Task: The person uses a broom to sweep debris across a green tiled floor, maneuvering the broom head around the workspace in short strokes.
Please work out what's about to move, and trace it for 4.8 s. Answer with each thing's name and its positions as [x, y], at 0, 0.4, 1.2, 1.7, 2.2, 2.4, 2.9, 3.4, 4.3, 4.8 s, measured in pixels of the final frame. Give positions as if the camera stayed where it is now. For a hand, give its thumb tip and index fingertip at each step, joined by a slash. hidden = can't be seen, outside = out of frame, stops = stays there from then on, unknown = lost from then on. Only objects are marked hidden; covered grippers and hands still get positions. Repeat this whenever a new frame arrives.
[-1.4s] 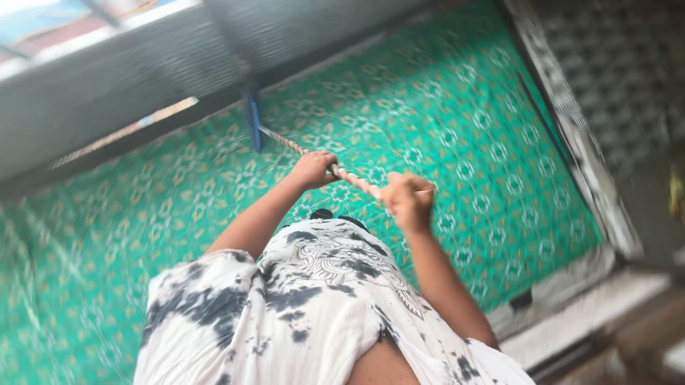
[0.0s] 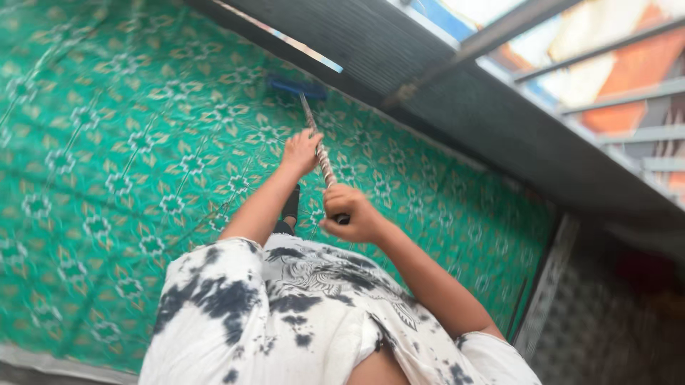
blue broom with striped handle: [311, 122] [362, 237] [260, 366] [287, 215] [268, 187] [246, 270] [241, 218] [170, 262] outside outside
left hand: [319, 154]/[321, 139] [353, 235]/[361, 224] [223, 372]/[233, 362] [270, 242]/[279, 233] [254, 233]/[262, 229] [211, 306]/[228, 299] [214, 247]/[226, 243] [138, 266]/[155, 268] outside [5, 269]/[12, 284]
right hand: [321, 226]/[338, 223] [406, 298]/[392, 292] outside [268, 310]/[273, 301] [243, 310]/[244, 302] outside [162, 317]/[173, 308] [12, 312]/[16, 306] outside outside

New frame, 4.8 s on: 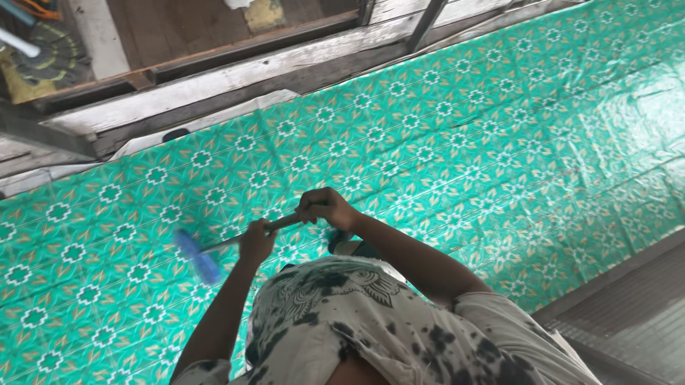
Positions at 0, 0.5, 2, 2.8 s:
blue broom with striped handle: [238, 240] [444, 164] [617, 109] outside
left hand: [278, 230]/[268, 222] [441, 188]/[442, 182] [589, 145]/[595, 137] [652, 128]/[654, 127]
right hand: [308, 213]/[303, 215] [479, 190]/[479, 192] outside outside

